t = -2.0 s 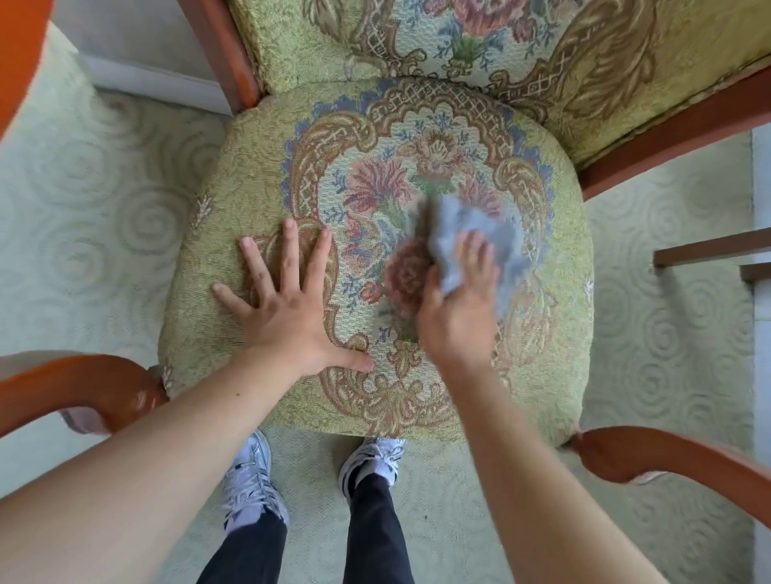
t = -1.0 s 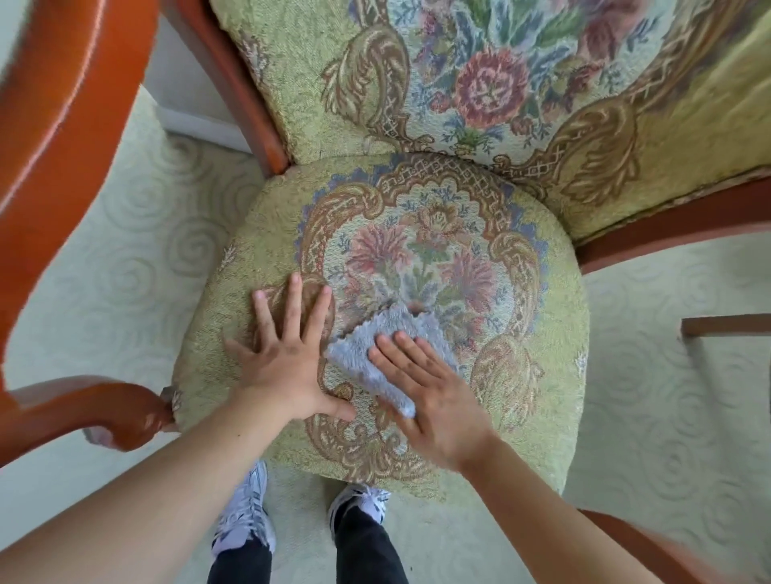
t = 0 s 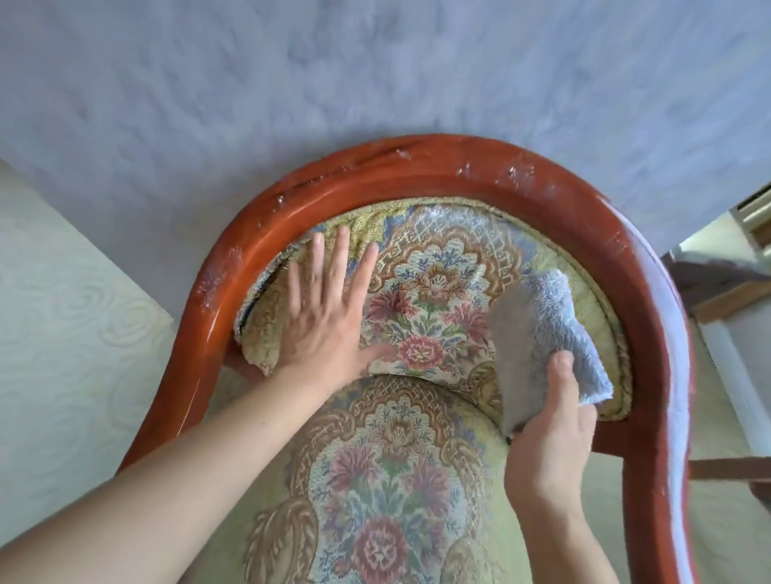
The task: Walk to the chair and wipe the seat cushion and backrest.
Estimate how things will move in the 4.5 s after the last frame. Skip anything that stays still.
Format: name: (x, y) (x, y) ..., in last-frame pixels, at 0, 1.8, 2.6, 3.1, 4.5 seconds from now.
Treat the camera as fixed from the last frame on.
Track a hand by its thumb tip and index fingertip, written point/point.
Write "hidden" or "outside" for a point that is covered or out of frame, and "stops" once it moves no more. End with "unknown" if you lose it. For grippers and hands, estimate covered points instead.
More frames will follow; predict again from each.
grey-blue cleaning cloth: (545, 343) (404, 143) (273, 215) (226, 267) (209, 314)
left hand: (398, 346)/(361, 238) (246, 346)/(176, 332) (229, 353)/(181, 340) (224, 356)/(180, 339) (209, 352)/(195, 353)
right hand: (566, 355)/(544, 368) (371, 162)/(400, 121) (254, 279)/(253, 203) (214, 321)/(205, 265) (209, 373)/(184, 314)

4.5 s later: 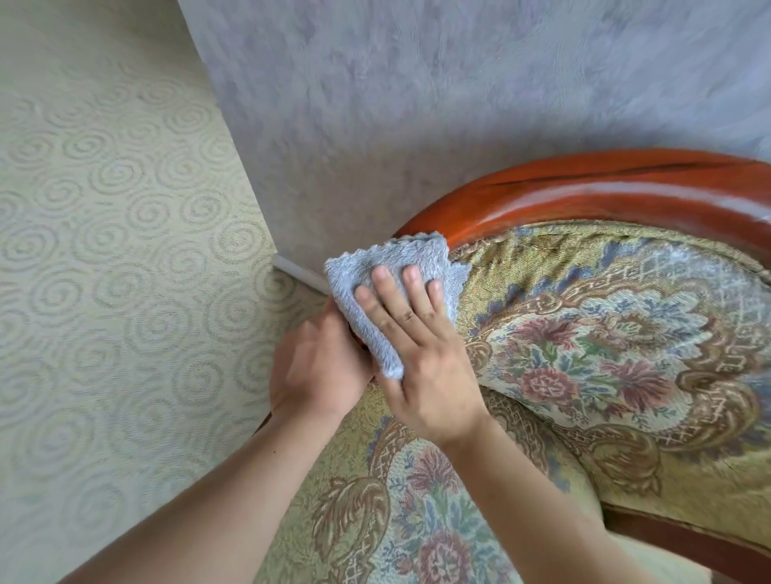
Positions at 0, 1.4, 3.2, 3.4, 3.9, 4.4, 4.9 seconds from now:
grey-blue cleaning cloth: (393, 291) (610, 183) outside outside outside outside outside
left hand: (369, 325)/(353, 321) (387, 329)/(352, 314) (766, 263)/(737, 180) (766, 264)/(739, 182) (769, 244)/(743, 183) (745, 262)/(735, 182) (741, 261)/(728, 180)
right hand: (377, 354)/(369, 284) (544, 210)/(573, 156) outside outside (756, 303)/outside outside outside

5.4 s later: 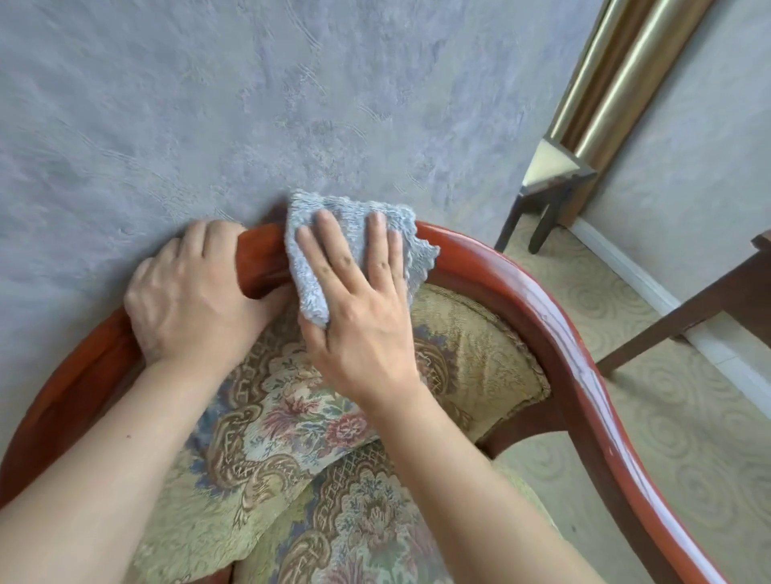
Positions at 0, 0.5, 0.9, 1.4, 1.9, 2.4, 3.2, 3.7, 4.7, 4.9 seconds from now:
grey-blue cleaning cloth: (355, 249) (534, 297) (714, 431) (568, 333) (600, 404) (590, 397) (617, 454) (573, 335) (580, 351) (558, 313)
left hand: (292, 273)/(240, 249) (440, 326)/(403, 230) (537, 355)/(521, 265) (537, 275)/(517, 268) (537, 337)/(512, 276) (536, 336)/(513, 277) (540, 339)/(513, 274) (532, 297)/(515, 271) (480, 312)/(455, 221) (327, 317)/(238, 245)
right hand: (303, 304)/(309, 227) (522, 319)/(513, 275) (702, 442)/(693, 405) (519, 337)/(557, 298) (545, 408)/(586, 366) (571, 430)/(588, 373) (567, 486)/(589, 417) (543, 369)/(556, 314) (570, 379)/(561, 334) (543, 325)/(544, 284)

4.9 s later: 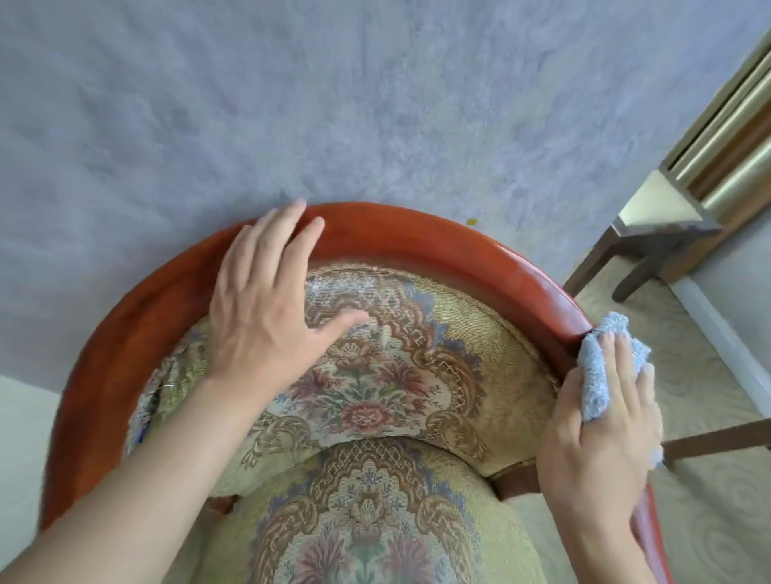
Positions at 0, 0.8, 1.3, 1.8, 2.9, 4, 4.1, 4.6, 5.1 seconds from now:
grey-blue cleaning cloth: (613, 371) (467, 288) (389, 309) (362, 335) (377, 359) (398, 319) (362, 323) (365, 396) (358, 381)
left hand: (367, 303)/(307, 215) (310, 327)/(220, 225) (304, 313)/(221, 226) (298, 306)/(219, 226) (301, 317)/(222, 229) stops
right hand: (589, 378)/(607, 336) (400, 332)/(431, 254) (328, 335)/(360, 271) (352, 349)/(364, 299) (400, 355)/(382, 331) (368, 328)/(411, 302) (324, 335)/(360, 304) (376, 397)/(378, 377) (342, 391)/(363, 356)

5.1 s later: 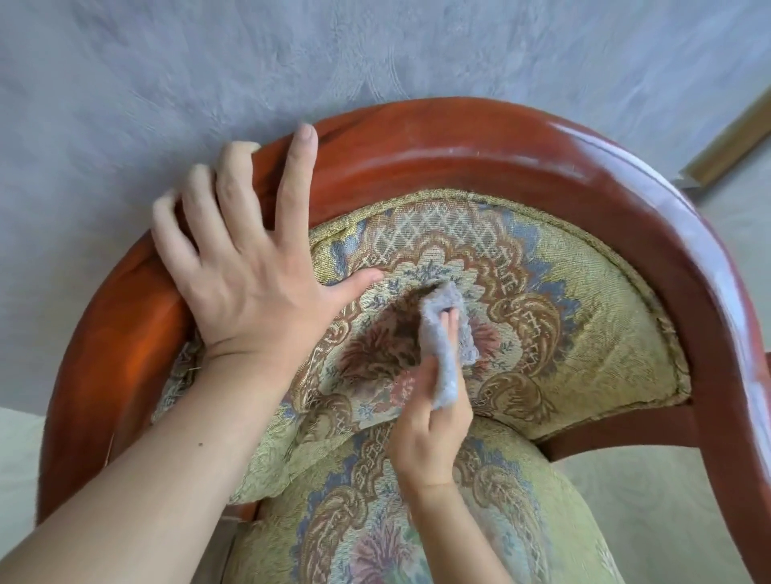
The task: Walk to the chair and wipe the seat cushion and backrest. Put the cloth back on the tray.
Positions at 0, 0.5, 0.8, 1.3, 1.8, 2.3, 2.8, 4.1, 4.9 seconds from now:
grey-blue cleaning cloth: (446, 340) (438, 270) (537, 327) (432, 262) (436, 154) (499, 222) hidden hidden hidden
left hand: (370, 268)/(280, 135) (359, 253)/(278, 134) (372, 265)/(282, 133) (373, 236)/(274, 137) (361, 229)/(281, 134) (383, 290)/(281, 137) unknown
right hand: (432, 352)/(443, 311) (396, 306)/(423, 249) (578, 319)/(550, 291) (432, 281)/(412, 239) (392, 203)/(404, 133) (459, 276)/(455, 199) unknown

